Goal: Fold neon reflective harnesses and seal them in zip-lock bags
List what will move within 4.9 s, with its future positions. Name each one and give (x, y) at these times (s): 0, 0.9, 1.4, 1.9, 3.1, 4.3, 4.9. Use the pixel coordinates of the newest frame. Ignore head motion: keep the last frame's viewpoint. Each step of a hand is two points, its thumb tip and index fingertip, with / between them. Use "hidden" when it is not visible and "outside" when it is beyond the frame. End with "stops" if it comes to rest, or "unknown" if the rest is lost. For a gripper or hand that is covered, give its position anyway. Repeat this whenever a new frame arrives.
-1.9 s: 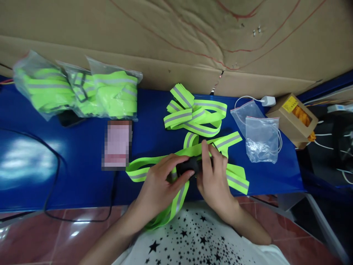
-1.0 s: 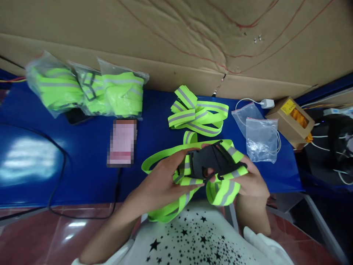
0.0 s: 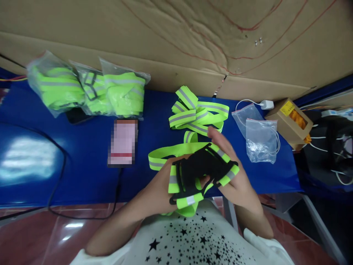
neon reflective harness: (196, 175) (197, 170) (202, 162) (245, 126) (215, 144) (223, 107) (207, 114)
left hand: (214, 191)/(213, 173) (220, 179)/(220, 167) (217, 182)/(222, 168) (196, 153)/(192, 159) (229, 160)/(226, 155) (223, 141)/(226, 131) (218, 129)/(214, 126)
right hand: (206, 177)/(217, 133) (214, 152)/(202, 138) (206, 148)/(205, 141) (290, 110)/(271, 124) (211, 151)/(208, 119) (237, 89)/(232, 94) (201, 116)/(200, 90)

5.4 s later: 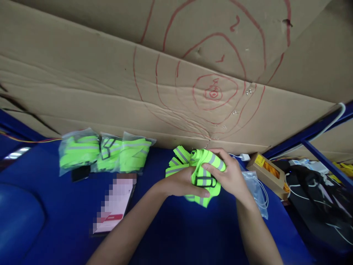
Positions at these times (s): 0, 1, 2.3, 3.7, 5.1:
neon reflective harness: (206, 175) (205, 164) (206, 165) (194, 162) hidden
left hand: (210, 196)/(212, 178) (203, 181)/(200, 181) (200, 161)/(197, 166) (206, 172)/(191, 149) unknown
right hand: (202, 164)/(206, 152) (210, 157)/(214, 159) (209, 159)/(214, 144) unknown

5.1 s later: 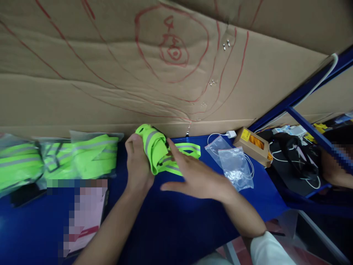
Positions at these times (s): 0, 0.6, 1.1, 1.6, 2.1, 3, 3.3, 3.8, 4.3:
neon reflective harness: hidden (160, 153) (174, 182) (172, 184) (175, 190) (162, 175) (153, 171) (150, 166) (166, 176)
clear zip-lock bag: (236, 169) (226, 160) (183, 140) (181, 138) (181, 142) (184, 139) (185, 143) (183, 145) (170, 143)
right hand: (170, 177)/(166, 145) (234, 145)/(233, 144) (196, 150)/(196, 146) (186, 155)/(189, 156) (190, 158)/(195, 163) (177, 145)/(179, 148) (182, 151)/(186, 145) (182, 147)/(189, 151) (186, 151)/(183, 150)

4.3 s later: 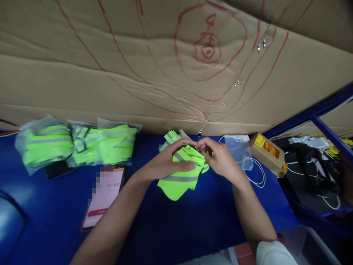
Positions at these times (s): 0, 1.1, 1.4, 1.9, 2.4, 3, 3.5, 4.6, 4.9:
neon reflective harness: (182, 172) (186, 160) (184, 160) (182, 150) (183, 148) (189, 150) (192, 150) (188, 142) (191, 139)
clear zip-lock bag: (189, 140) (192, 131) (192, 136) (185, 130) (179, 126) (178, 127) (169, 119) (167, 118) (173, 120)
left hand: (197, 166)/(197, 147) (198, 156)/(176, 127) (198, 153)/(187, 139) (195, 154)/(168, 135) (174, 144)/(164, 124) (181, 139)/(172, 126) (189, 149)/(181, 129) (193, 144)/(191, 133) (206, 154)/(201, 139)
right hand: (200, 150)/(197, 148) (206, 146)/(200, 142) (203, 146)/(197, 144) (197, 151)/(201, 139) (183, 155)/(186, 139) (192, 156)/(193, 140) (194, 155)/(197, 136) (191, 160)/(201, 127) (195, 152)/(202, 131)

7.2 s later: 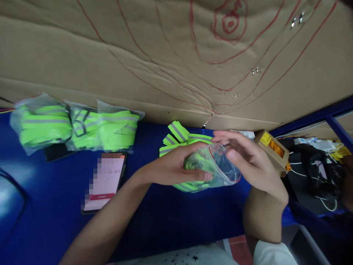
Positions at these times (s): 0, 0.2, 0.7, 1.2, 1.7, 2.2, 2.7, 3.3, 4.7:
neon reflective harness: (200, 166) (198, 160) (198, 156) (193, 151) (194, 155) (197, 157) (200, 160) (205, 165) (203, 159)
clear zip-lock bag: (211, 166) (209, 160) (202, 154) (198, 146) (198, 150) (201, 152) (203, 155) (208, 160) (205, 157)
left hand: (212, 182)/(223, 154) (208, 180)/(217, 142) (201, 147)/(215, 149) (182, 127)/(196, 130) (186, 128)/(198, 129) (188, 134)/(202, 130) (200, 140)/(214, 134) (210, 144)/(220, 138) (209, 148)/(209, 148)
right hand: (220, 157)/(213, 138) (221, 175)/(215, 135) (230, 164)/(227, 156) (229, 149)/(233, 148) (224, 149)/(227, 150) (222, 151)/(225, 152) (218, 152)/(221, 153) (214, 155)/(215, 153) (212, 151)/(213, 152)

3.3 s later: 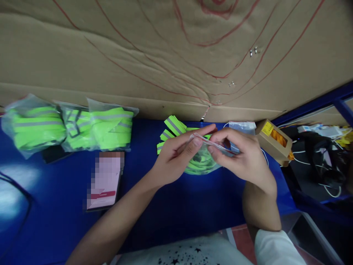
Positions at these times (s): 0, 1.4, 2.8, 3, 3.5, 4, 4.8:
neon reflective harness: (201, 160) (200, 154) (38, 162) (36, 169) (28, 181) stops
clear zip-lock bag: (204, 155) (202, 151) (37, 158) (35, 167) (26, 178) stops
neon reflective harness: (174, 130) (174, 130) (174, 130) (174, 130) (187, 163) (195, 159) (188, 223)
left hand: (204, 138)/(216, 130) (205, 142)/(205, 141) (49, 161)/outside (51, 161)/(1, 138) (166, 168)/(166, 145) (185, 144)/(184, 132) (173, 163)/(182, 165)
right hand: (211, 149)/(212, 146) (209, 144)/(210, 145) (218, 166)/(215, 159) (216, 163)/(214, 161) (183, 161)/(183, 146) (180, 168)/(182, 156) (178, 196)/(174, 171)

